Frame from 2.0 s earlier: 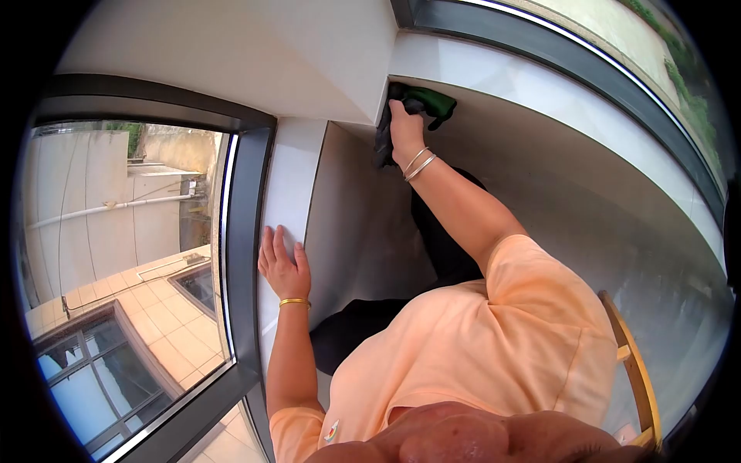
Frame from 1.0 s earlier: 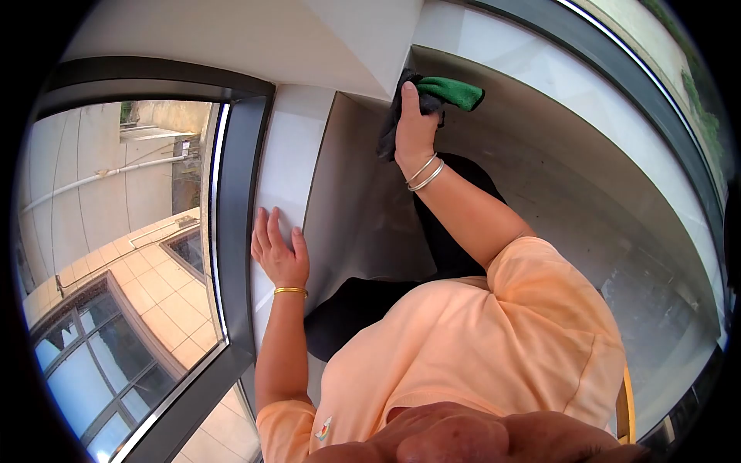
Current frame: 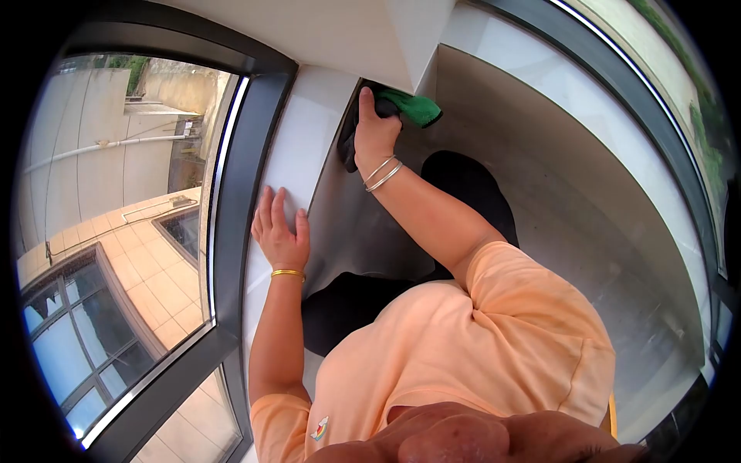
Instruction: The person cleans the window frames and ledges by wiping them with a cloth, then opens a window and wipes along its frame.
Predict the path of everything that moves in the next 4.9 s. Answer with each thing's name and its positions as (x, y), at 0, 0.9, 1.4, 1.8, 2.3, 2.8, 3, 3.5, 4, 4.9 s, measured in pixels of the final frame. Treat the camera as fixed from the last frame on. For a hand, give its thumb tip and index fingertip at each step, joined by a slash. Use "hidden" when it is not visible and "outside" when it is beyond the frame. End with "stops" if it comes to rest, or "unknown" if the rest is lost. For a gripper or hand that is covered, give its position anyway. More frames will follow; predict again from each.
dark grey and green cloth: (382, 116) (432, 140) (394, 137) (400, 123) (454, 91) (435, 120) (446, 113) (614, 76) (582, 81) (564, 71)
right hand: (365, 88)/(362, 109) (436, 117)/(426, 122) (381, 116)/(384, 125) (424, 110)/(411, 103) (436, 82)/(442, 82) (430, 101)/(435, 102) (448, 95)/(444, 100) (581, 87)/(597, 67) (505, 62)/(501, 39) (473, 24)/(474, 12)

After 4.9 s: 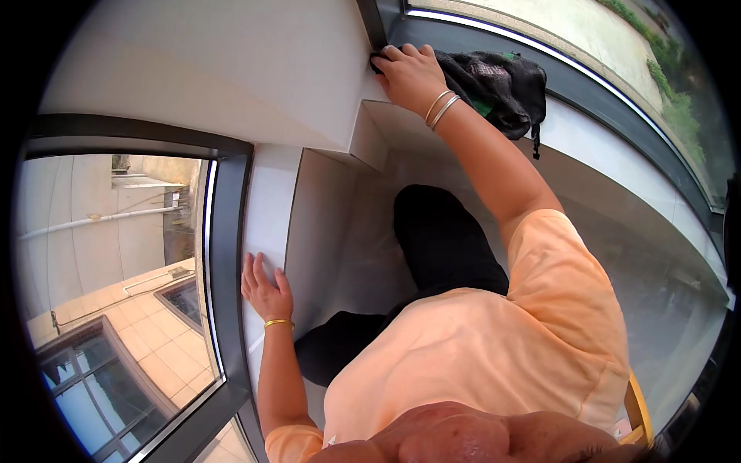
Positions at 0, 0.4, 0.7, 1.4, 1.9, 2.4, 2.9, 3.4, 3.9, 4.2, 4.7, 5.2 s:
dark grey and green cloth: (477, 88) (479, 87) (473, 81) (476, 84) (475, 97) (477, 100) (468, 103) (469, 98) (465, 97) (468, 97) (468, 96) (488, 107)
right hand: (384, 75)/(383, 62) (382, 88)/(380, 77) (410, 51)/(399, 52) (418, 79)/(415, 52) (453, 123)/(457, 100) (402, 90)/(412, 72) (441, 58)/(423, 55) (372, 77)/(382, 62) (369, 80)/(370, 68) (374, 89)/(369, 68) (380, 77)/(374, 62) (412, 77)/(402, 66)

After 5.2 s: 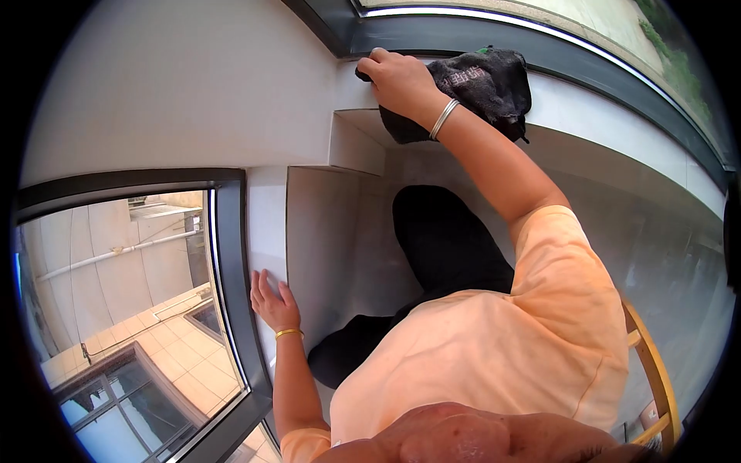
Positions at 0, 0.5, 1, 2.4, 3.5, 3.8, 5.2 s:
dark grey and green cloth: (461, 95) (445, 88) (448, 87) (540, 135) (605, 122) (619, 127) (451, 69)
right hand: (377, 79)/(364, 70) (343, 82)/(340, 72) (355, 97)/(356, 82) (541, 95)/(541, 84) (569, 69)/(574, 48) (629, 89)/(626, 75) (380, 40)/(373, 24)

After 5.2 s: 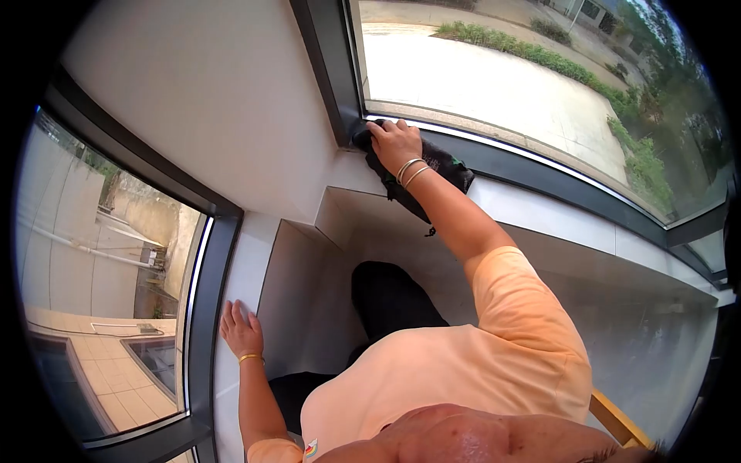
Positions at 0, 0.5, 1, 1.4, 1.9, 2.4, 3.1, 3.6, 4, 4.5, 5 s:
dark grey and green cloth: (417, 169) (442, 182) (449, 186) (436, 187) (437, 185) (433, 185) (434, 201) (445, 237) (541, 369) (601, 386) (626, 393)
left hand: (249, 315)/(236, 301) (248, 316)/(235, 302) (247, 313)/(234, 300) (248, 315)/(234, 306) (248, 317)/(234, 308) (247, 316)/(232, 307) (259, 327)/(235, 296) (264, 323)/(258, 310) (287, 372)/(282, 359) (502, 294)/(469, 283) (552, 228)/(527, 232)
right hand: (374, 140)/(372, 127) (406, 158)/(402, 148) (418, 160)/(411, 150) (413, 158)/(410, 143) (416, 155)/(413, 141) (416, 157)/(414, 141) (421, 200)/(430, 178) (453, 223)/(457, 220) (567, 365)/(555, 371) (622, 376)/(610, 379) (641, 406)/(628, 406)

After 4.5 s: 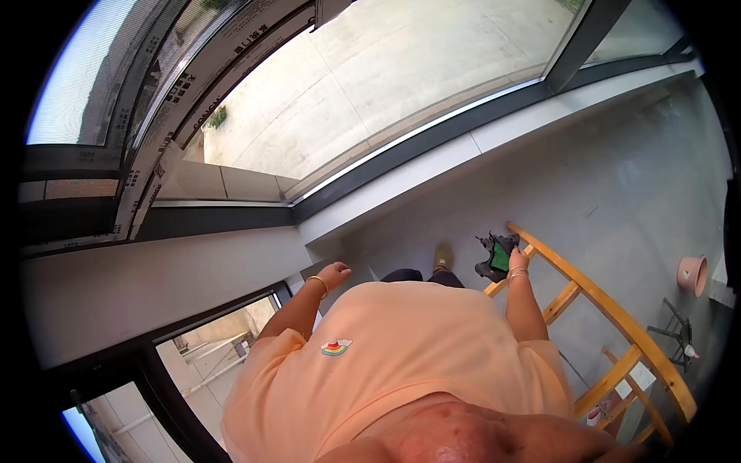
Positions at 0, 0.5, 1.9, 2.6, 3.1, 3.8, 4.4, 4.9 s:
dark grey and green cloth: (498, 256) (529, 252) hidden hidden (706, 188) hidden hidden hidden
left hand: (350, 271)/(347, 269) (362, 232)/(362, 233) (582, 101)/(575, 103) (648, 83)/(646, 85) (667, 78)/(665, 79) (686, 86)/(683, 86) unknown
right hand: (513, 244)/(511, 246) (553, 257)/(545, 258) (655, 215)/(648, 222) (689, 211)/(683, 215) (710, 190)/(706, 195) (721, 162)/(719, 167) unknown

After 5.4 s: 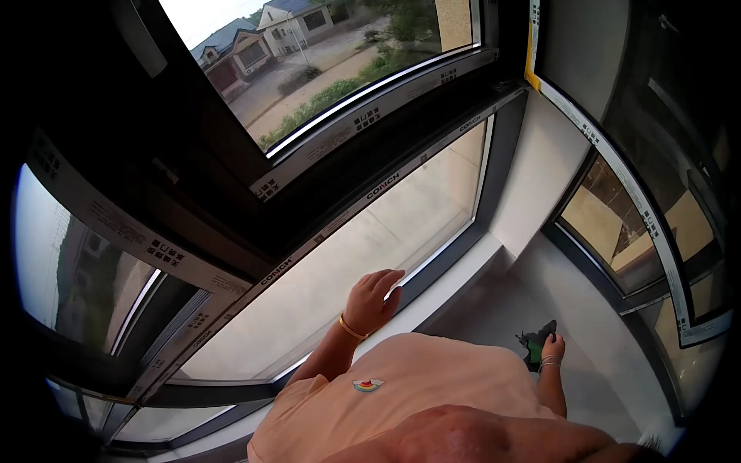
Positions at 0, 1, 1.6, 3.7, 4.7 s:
dark grey and green cloth: (536, 345) (490, 259) hidden hidden hidden
dark-framed casement window sash: (330, 64) (384, 33) (370, 8) (357, 43) (393, 24)
left hand: (397, 292)/(401, 277) (346, 121)/(322, 126) (273, 57)/(281, 38) (214, 13)/(199, 9) (366, 46)/(351, 33)
right hand: (550, 336)/(553, 338) (494, 245)/(498, 247) (495, 249)/(498, 251) (532, 292)/(535, 296) (505, 261)/(508, 263)

